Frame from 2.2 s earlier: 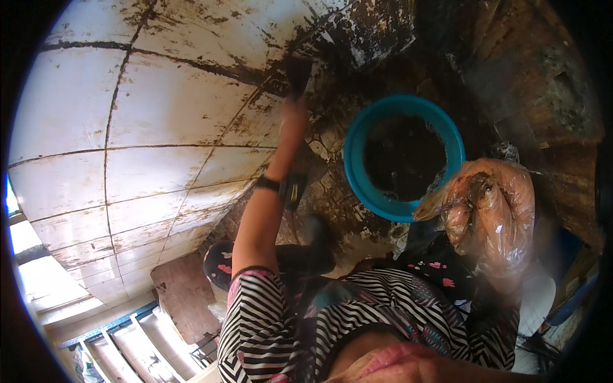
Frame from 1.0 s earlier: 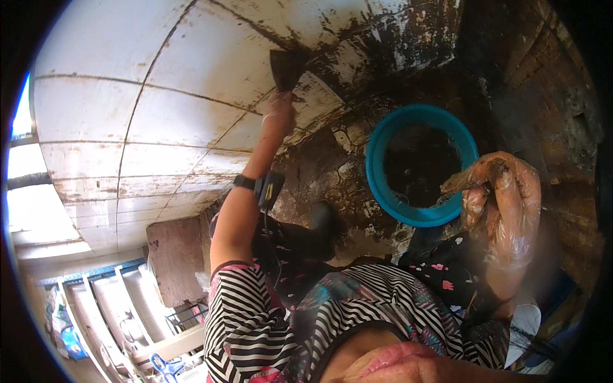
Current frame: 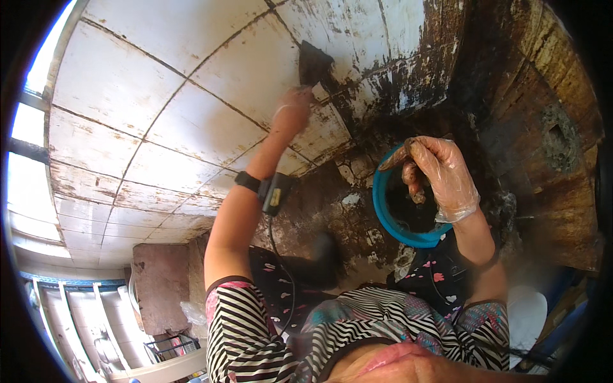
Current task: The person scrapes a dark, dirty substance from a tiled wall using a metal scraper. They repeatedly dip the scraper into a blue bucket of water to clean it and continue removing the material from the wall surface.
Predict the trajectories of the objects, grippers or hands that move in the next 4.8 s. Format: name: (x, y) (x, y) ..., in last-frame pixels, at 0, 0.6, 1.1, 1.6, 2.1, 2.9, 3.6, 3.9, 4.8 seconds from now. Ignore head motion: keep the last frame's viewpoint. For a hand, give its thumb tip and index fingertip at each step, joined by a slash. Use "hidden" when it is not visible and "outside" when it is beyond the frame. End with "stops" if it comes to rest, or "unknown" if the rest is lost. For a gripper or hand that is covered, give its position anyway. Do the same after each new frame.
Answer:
metal scraper: (311, 69) (347, 21) (364, 1) (347, 78) (332, 106) (349, 111) (388, 87) (384, 92) (405, 186)
left hand: (310, 104)/(318, 86) (356, 41)/(351, 49) (364, 40)/(358, 33) (333, 95)/(326, 90) (327, 125)/(320, 123) (347, 130)/(342, 122) (380, 107)/(374, 101) (373, 115)/(369, 108) (395, 200)/(395, 201)
right hand: (412, 145)/(404, 164) (456, 150)/(446, 169) (477, 152)/(469, 173) (488, 157)/(474, 173) (478, 154)/(465, 167) (457, 149)/(445, 164) (481, 147)/(468, 158) (496, 150)/(481, 158) (516, 144)/(501, 150)

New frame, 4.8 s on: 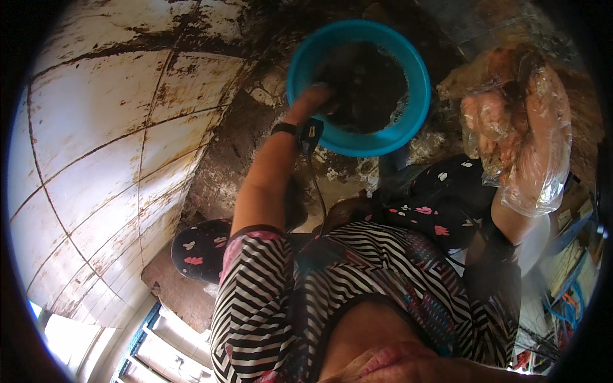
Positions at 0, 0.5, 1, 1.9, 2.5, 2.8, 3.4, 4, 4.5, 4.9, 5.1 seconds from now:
metal scraper: (335, 84) (316, 63) (256, 10) (250, 4) (249, 6) (247, 5) (249, 2) (228, 25) (236, 32) (247, 17) outside
left hand: (329, 105)/(329, 105) (313, 94)/(314, 79) (253, 36)/(243, 27) (249, 26)/(238, 16) (248, 33)/(246, 24) (247, 30)/(246, 28) (248, 24)/(249, 23) (241, 42)/(235, 36) (244, 43)/(242, 41) (257, 39)/(250, 30) (261, 27)/(255, 18)
right hand: (517, 35)/(474, 41) (502, 27)/(455, 41) (485, 40)/(434, 64) (475, 34)/(436, 58) (477, 40)/(435, 57) (440, 44)/(404, 61) (447, 37)/(410, 58) (457, 50)/(415, 68) (469, 45)/(426, 56) (483, 44)/(438, 62) (470, 36)/(430, 56)

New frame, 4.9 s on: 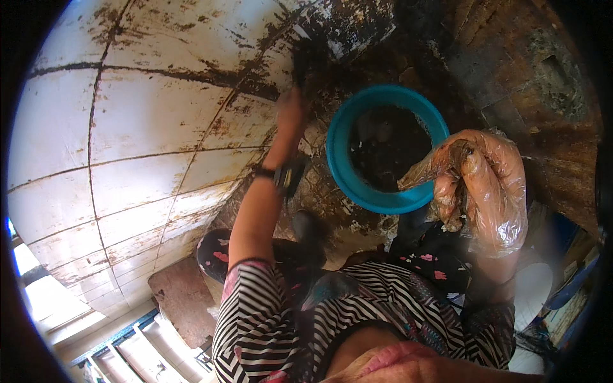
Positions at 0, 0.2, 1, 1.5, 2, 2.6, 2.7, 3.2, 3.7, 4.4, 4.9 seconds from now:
metal scraper: (300, 71) (310, 55) (255, 102) (264, 95) (269, 121) (313, 101) (303, 100) (312, 67) (311, 79) (311, 70) (302, 89)
left hand: (306, 93)/(301, 83) (311, 82)/(306, 73) (254, 134)/(253, 126) (260, 118)/(262, 106) (248, 141)/(276, 135) (199, 126)/(190, 115) (158, 131)/(167, 116) (152, 142)/(167, 120) (166, 139)/(183, 115) (187, 133)/(203, 111) (195, 136)/(212, 115)
right hand: (467, 143)/(439, 154) (461, 137)/(436, 147) (421, 153)/(394, 164) (340, 151)/(329, 162) (291, 132)/(294, 134) (317, 106)/(312, 121) (309, 104)/(305, 121) (310, 77)/(309, 89) (312, 91)/(305, 100) (317, 81)/(312, 85) (306, 95)/(299, 100)

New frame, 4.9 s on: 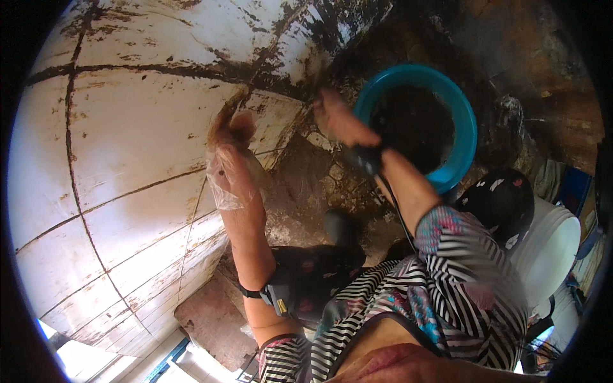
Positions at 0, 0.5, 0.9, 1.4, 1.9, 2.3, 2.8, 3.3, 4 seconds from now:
metal scraper: (315, 79) (315, 68) (310, 63) (319, 50) (321, 51) (328, 32) (313, 52) (305, 82) (293, 87)
left hand: (224, 145)/(235, 116) (235, 132)/(244, 105) (239, 147)/(250, 115) (255, 137)/(260, 111) (263, 145)/(271, 123) (260, 140)/(263, 121) (248, 139)/(260, 118) (235, 142)/(253, 120) (233, 137)/(253, 121)
right hand: (322, 84)/(314, 91) (324, 77)/(323, 76) (322, 72)/(318, 74) (324, 63)/(318, 68) (325, 62)/(321, 67) (326, 54)/(324, 53) (314, 62)/(312, 64) (311, 89)/(309, 97) (292, 101)/(285, 103)

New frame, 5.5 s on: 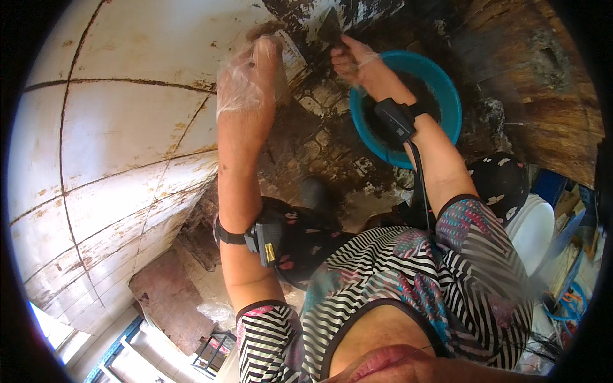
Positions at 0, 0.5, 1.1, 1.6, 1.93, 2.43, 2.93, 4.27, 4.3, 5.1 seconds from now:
metal scraper: (332, 33) (314, 42) (294, 41) (320, 49) (303, 50) (332, 50) (327, 37) (362, 1) (356, 3) (346, 0)
left hand: (269, 43)/(270, 48) (258, 34)/(246, 29) (281, 17)/(260, 14) (294, 25)/(272, 20) (278, 33)/(258, 31) (291, 45)/(267, 36) (313, 46)/(290, 43) (336, 56)/(317, 36) (335, 55)/(318, 35) (335, 57)/(323, 33)
right hand: (338, 39)/(331, 50) (314, 51)/(302, 55) (287, 50)/(279, 50) (319, 50)/(308, 50) (299, 53)/(290, 56) (329, 53)/(319, 54) (332, 45)/(324, 44) (351, 15)/(348, 13) (345, 20)/(344, 18) (334, 16)/(333, 12)

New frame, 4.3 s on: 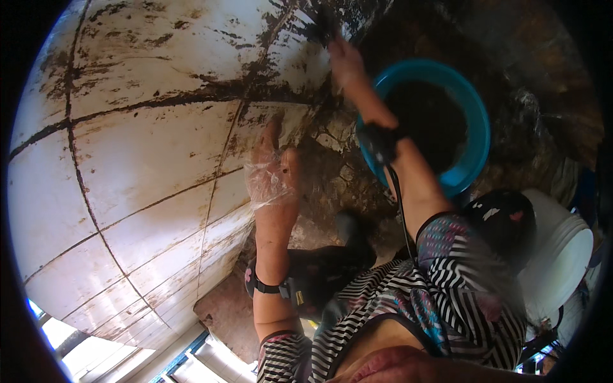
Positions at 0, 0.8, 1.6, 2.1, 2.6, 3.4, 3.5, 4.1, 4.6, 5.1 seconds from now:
metal scraper: (329, 27) (311, 35) (263, 48) (189, 59) (189, 54) (181, 56) (188, 47) (236, 74) (235, 88) (239, 71)
left hand: (292, 147)/(274, 120) (287, 156)/(271, 126) (151, 204)/(169, 172) (146, 231)/(156, 196) (157, 211)/(167, 180) (171, 181)/(179, 153) (163, 185)/(174, 159) (217, 148)/(240, 143) (245, 98)/(263, 83) (284, 89)/(265, 79)
right hand: (323, 54)/(323, 48) (303, 61)/(304, 53) (266, 75)/(269, 59) (214, 85)/(195, 61) (241, 77)/(209, 68) (228, 83)/(197, 69) (235, 78)/(201, 65) (273, 103)/(245, 81) (284, 121)/(246, 62) (248, 88)/(257, 73)

